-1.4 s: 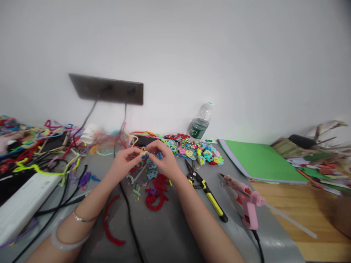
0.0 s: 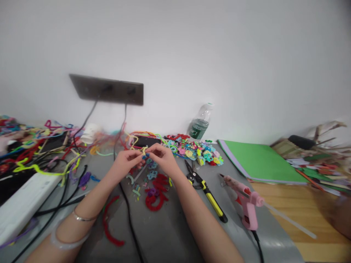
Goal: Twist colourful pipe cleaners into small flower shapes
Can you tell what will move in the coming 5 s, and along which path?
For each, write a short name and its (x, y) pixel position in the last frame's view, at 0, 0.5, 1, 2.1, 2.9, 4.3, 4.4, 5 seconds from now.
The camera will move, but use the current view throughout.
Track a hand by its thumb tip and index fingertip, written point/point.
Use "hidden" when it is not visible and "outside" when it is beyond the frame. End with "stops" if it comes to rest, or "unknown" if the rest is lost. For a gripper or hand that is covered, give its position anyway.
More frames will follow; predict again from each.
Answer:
small yellow pipe cleaner flower: (145, 151) (145, 151) (144, 153) (145, 156) (144, 163) (147, 156) (147, 156) (149, 159)
left hand: (147, 157)/(145, 161) (145, 158)/(144, 162) (148, 158)/(144, 153) (148, 162)/(139, 161) (142, 169)/(138, 165) (144, 160)/(141, 159) (145, 161)/(140, 160) (146, 161)/(142, 162)
right hand: (147, 154)/(146, 153) (147, 155)/(149, 155) (147, 154)/(148, 157) (144, 159)/(147, 159) (145, 165)/(146, 165) (147, 158)/(149, 158) (148, 159)/(150, 159) (146, 161)/(150, 158)

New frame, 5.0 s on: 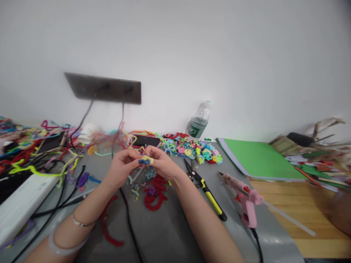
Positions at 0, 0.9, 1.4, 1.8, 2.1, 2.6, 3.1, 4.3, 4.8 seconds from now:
small yellow pipe cleaner flower: (147, 159) (142, 152) (142, 153) (142, 152) (142, 153) (144, 153) (144, 154) stops
left hand: (144, 161)/(140, 161) (139, 151)/(139, 148) (142, 154)/(141, 150) (141, 155)/(139, 152) (140, 154)/(139, 152) (141, 157)/(142, 156) stops
right hand: (144, 161)/(148, 158) (146, 155)/(144, 157) (144, 158)/(144, 158) (143, 159)/(143, 161) (146, 157)/(144, 158) stops

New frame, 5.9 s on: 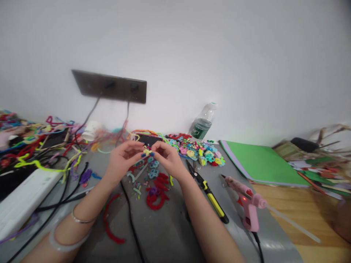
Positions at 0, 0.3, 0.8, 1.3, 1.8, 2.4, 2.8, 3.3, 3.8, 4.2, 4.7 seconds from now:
left hand: (146, 153)/(144, 147) (148, 157)/(147, 156) (149, 156)/(144, 155) (146, 154)/(143, 156) (148, 154)/(143, 158) (146, 153)/(143, 155) stops
right hand: (151, 153)/(152, 154) (151, 156)/(153, 158) (149, 154)/(152, 156) (146, 159)/(147, 152) (149, 156)/(153, 152) (151, 151)/(149, 149) (153, 151)/(153, 150) (150, 151)/(152, 151) (149, 151)/(150, 147) stops

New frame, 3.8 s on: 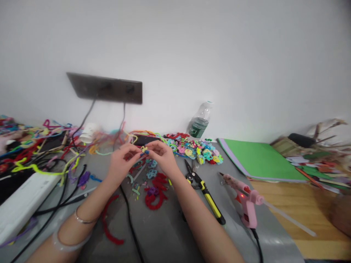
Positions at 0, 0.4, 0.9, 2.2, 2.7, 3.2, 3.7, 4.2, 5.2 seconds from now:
small yellow pipe cleaner flower: (144, 150) (144, 150) (145, 150) (146, 151) (146, 151) (145, 156) (146, 155) (146, 153) (145, 157)
left hand: (140, 153)/(141, 154) (141, 153)/(141, 155) (142, 153)/(141, 155) (141, 154)/(144, 155) (138, 152)/(142, 153) (139, 154)/(141, 154) (140, 154)/(142, 155) (138, 153)/(140, 154) (143, 158)/(142, 162)
right hand: (146, 151)/(147, 148) (146, 151)/(147, 149) (146, 152)/(147, 148) (148, 150)/(148, 149) (150, 149)/(147, 149) (147, 157)/(147, 155) (149, 154)/(148, 153) (146, 153)/(149, 152) (144, 158)/(146, 157)

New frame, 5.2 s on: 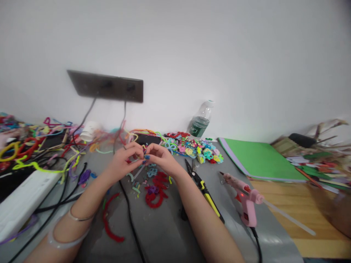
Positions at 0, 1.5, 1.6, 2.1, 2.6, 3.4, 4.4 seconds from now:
left hand: (144, 157)/(142, 161) (144, 155)/(144, 156) (144, 154)/(144, 155) (145, 155)/(144, 158) (142, 153)/(144, 154) (141, 152)/(141, 151) (142, 156)/(145, 159)
right hand: (145, 157)/(147, 155) (151, 145)/(149, 151) (149, 149)/(148, 150) (146, 153)/(149, 153) (147, 151)/(147, 150) stops

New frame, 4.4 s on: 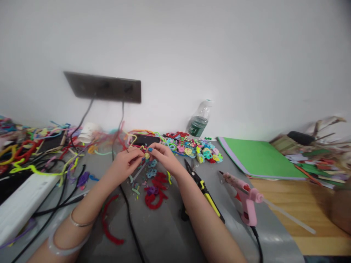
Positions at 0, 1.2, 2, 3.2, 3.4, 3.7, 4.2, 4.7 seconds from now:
small yellow pipe cleaner flower: (147, 155) (146, 165) (145, 157) (145, 152) (146, 155) (147, 157) (144, 155) (145, 150)
left hand: (141, 157)/(144, 160) (144, 164)/(146, 170) (144, 159)/(142, 164) (141, 154)/(143, 157) (142, 156)/(145, 158) (142, 159)/(146, 161) (143, 155)/(142, 160) (145, 154)/(146, 154)
right hand: (148, 151)/(148, 153) (146, 169)/(148, 168) (144, 160)/(149, 161) (145, 153)/(148, 153) (148, 157)/(148, 155) (147, 161)/(149, 159) (146, 158)/(148, 157) (147, 151)/(147, 149)

